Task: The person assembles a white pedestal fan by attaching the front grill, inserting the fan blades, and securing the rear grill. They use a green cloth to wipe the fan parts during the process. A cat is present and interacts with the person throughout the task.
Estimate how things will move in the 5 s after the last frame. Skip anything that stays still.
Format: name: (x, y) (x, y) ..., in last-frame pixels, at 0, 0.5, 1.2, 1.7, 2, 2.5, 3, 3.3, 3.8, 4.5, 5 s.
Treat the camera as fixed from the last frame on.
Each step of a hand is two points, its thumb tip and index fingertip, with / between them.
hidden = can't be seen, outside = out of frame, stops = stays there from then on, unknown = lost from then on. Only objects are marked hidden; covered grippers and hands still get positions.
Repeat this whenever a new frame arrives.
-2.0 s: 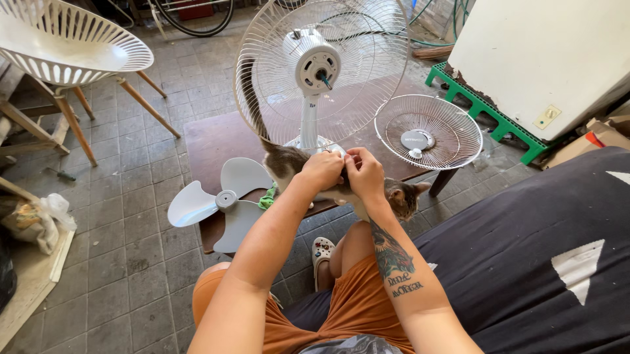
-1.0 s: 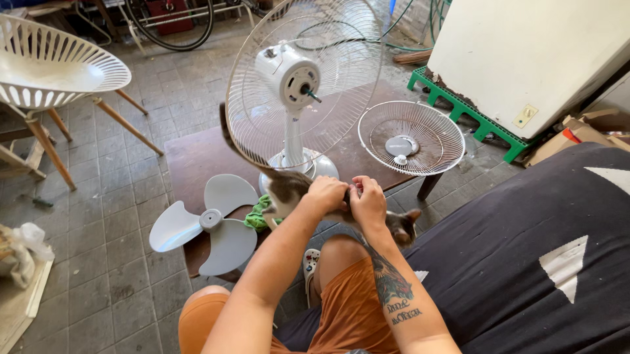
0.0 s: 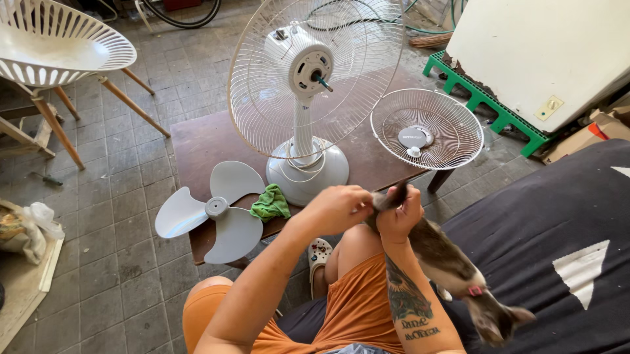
left hand: (368, 213)/(367, 207) (313, 164)/(309, 147) (264, 158)/(260, 136) (276, 161)/(274, 146) (280, 168)/(277, 147) (269, 173)/(260, 150) (291, 208)/(275, 173) (309, 202)/(291, 169) (250, 200)/(232, 178) (206, 167)/(206, 157) (151, 69)/(154, 60)
right hand: (392, 187)/(396, 192) (341, 150)/(346, 149) (325, 154)/(329, 153) (336, 134)/(343, 129) (319, 143)/(330, 139) (278, 161)/(285, 147) (290, 189)/(289, 171) (315, 193)/(316, 172) (258, 192)/(259, 183) (216, 184)/(218, 176) (148, 52)/(137, 19)

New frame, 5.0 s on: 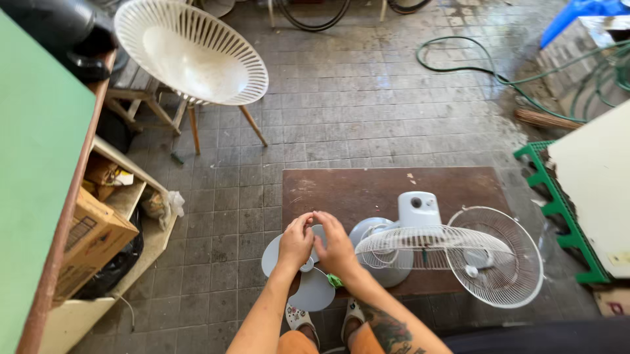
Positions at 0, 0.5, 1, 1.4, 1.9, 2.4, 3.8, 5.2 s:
white pedestal fan with rear grill: (413, 239) (408, 229) (402, 231) (403, 228) (407, 214) (403, 209) (391, 207) (393, 207)
left hand: (310, 227)/(311, 214) (409, 253)/(411, 217) (401, 231)/(416, 217) (402, 217)/(419, 210) (402, 200)/(425, 190) (403, 199)/(417, 189) (445, 204)/(435, 187) (513, 258)/(524, 239)
right hand: (317, 238)/(317, 214) (426, 229)/(437, 210) (462, 239)/(464, 220) (467, 228)/(459, 216) (471, 211)/(465, 198) (468, 218)/(477, 217) (401, 209)/(407, 214) (462, 266)/(469, 266)

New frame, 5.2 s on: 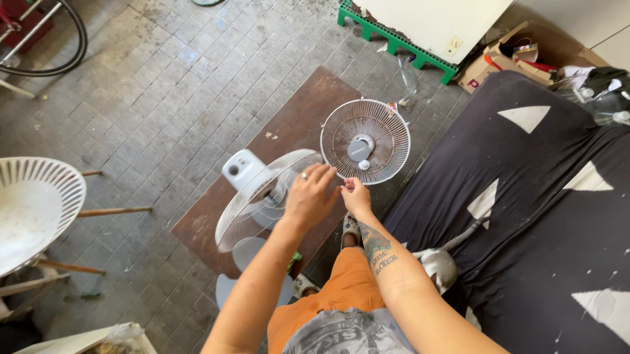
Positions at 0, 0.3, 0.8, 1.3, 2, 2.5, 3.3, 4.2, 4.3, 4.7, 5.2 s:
white wire front fan grill: (364, 143) (364, 143) (364, 143) (364, 143) (363, 144) (376, 103) (228, 114) (216, 321) (225, 311) (242, 286) (266, 285)
grey round logo cap: (358, 150) (358, 150) (358, 150) (359, 149) (338, 152) (345, 106) (180, 159) (200, 351) (209, 340) (230, 313) (251, 310)
small white blade lock knob: (364, 164) (364, 164) (364, 164) (364, 163) (392, 141) (415, 112) (284, 131) (223, 314) (226, 306) (245, 290) (282, 282)
left hand: (337, 189)/(332, 169) (360, 173)/(349, 158) (358, 169)/(349, 165) (360, 157)/(347, 148) (334, 156)/(329, 159) (340, 112)/(335, 113) (173, 174)/(168, 173) outside (207, 352)/(206, 352) (226, 323)/(225, 321) (247, 320)/(247, 318)
right hand: (341, 187)/(346, 181) (363, 176)/(369, 170) (367, 166)/(372, 163) (361, 168)/(366, 163) (389, 142)/(396, 143) (413, 112)/(420, 116) (286, 137)/(294, 125) (229, 316)/(223, 305) (234, 309)/(227, 299) (252, 291)/(244, 285) (286, 282)/(279, 276)

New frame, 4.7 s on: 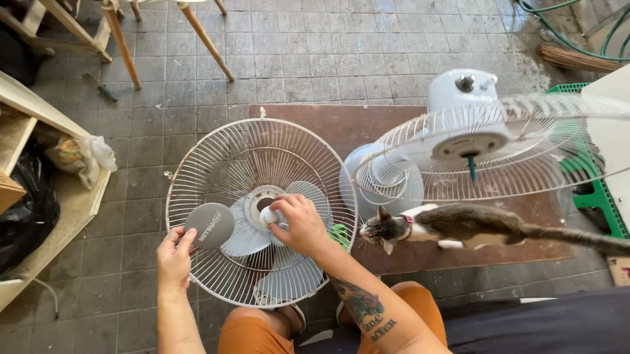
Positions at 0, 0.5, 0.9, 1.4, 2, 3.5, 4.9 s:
white wire front fan grill: (262, 210) (283, 232) (335, 279) (352, 329) (353, 333) (432, 331) (450, 342)
grey round logo cap: (210, 225) (234, 249) (275, 294) (291, 344) outside (400, 297) (403, 300)
small white blade lock knob: (270, 215) (316, 257) (372, 314) outside outside hidden hidden
left hand: (193, 231)/(194, 228) (217, 254)/(218, 252) (256, 294)/(258, 288) (276, 336)/(278, 330) (325, 335)/(310, 293) (449, 291)/(458, 272) (324, 305)/(323, 306)
right hand: (272, 227)/(274, 210) (315, 263)/(319, 246) (370, 314)/(378, 298) outside/(380, 335) outside/(363, 332) (449, 305)/(464, 285) (350, 301)/(350, 269)

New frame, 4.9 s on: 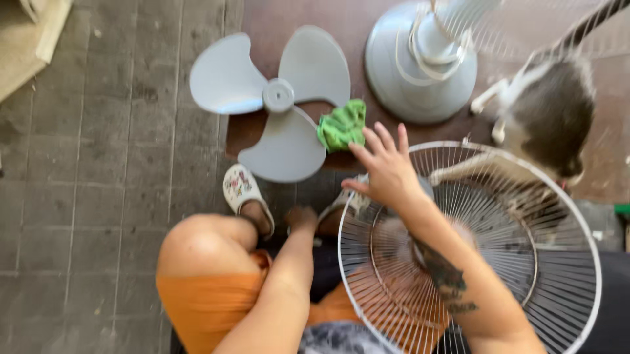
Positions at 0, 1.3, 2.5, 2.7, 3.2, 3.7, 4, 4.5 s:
white wire front fan grill: (467, 254) (444, 206) (449, 228) (456, 225) (502, 244) (513, 247) (489, 252) (432, 279)
grey round logo cap: (418, 192) (383, 182) (442, 154) (473, 155) (551, 190) (561, 199) (544, 197) (492, 218)
small white blade lock knob: hidden hidden (355, 202) (421, 212) (462, 217) (488, 215) (461, 227) (383, 257)
left hand: (310, 211)/(308, 213) (313, 227)/(308, 224) (336, 253)/(353, 212) (404, 239)/(418, 217) (482, 191)/(509, 160) (490, 170)/(516, 145) (463, 163)/(483, 135) (397, 179)/(409, 153)
right hand: (345, 186)/(354, 145) (351, 162)/(357, 144) (515, 94)/(524, 82) (553, 109)/(564, 99) (619, 191)/outside (614, 197)/outside (598, 199)/outside (580, 220)/(605, 194)

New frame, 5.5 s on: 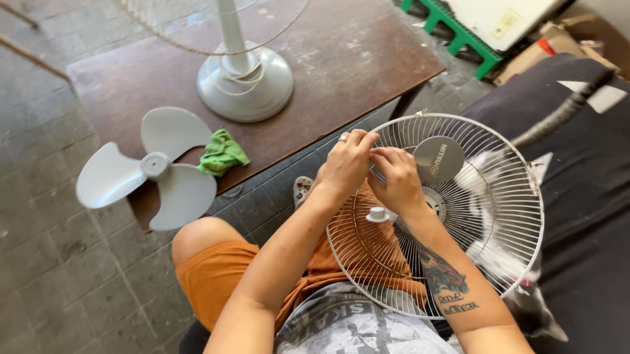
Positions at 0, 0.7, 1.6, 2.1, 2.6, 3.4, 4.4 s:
white wire front fan grill: (433, 214) (265, 197) (241, 213) (242, 208) (254, 204) (296, 141) (318, 52)
grey round logo cap: (438, 159) (238, 143) (206, 161) (213, 160) (229, 155) (309, 102) (346, 40)
small white blade lock knob: (378, 214) (254, 252) (239, 266) (244, 261) (255, 257) (266, 159) (295, 42)
grey three-blade fan propeller: (155, 164) (155, 164) (155, 164) (157, 163) (87, 145) (183, 186) (46, 44)
left hand: (368, 151)/(374, 136) (162, 181)/(166, 164) (132, 202)/(132, 190) (168, 174)/(152, 154) (112, 155)/(70, 135) (181, 160)/(165, 153) outside/(67, 17)
right hand: (368, 172)/(368, 155) (250, 157)/(240, 140) (187, 143)/(167, 117) (205, 123)/(190, 95) (238, 112)/(237, 107) (340, 83)/(340, 82) (360, 53)/(362, 54)

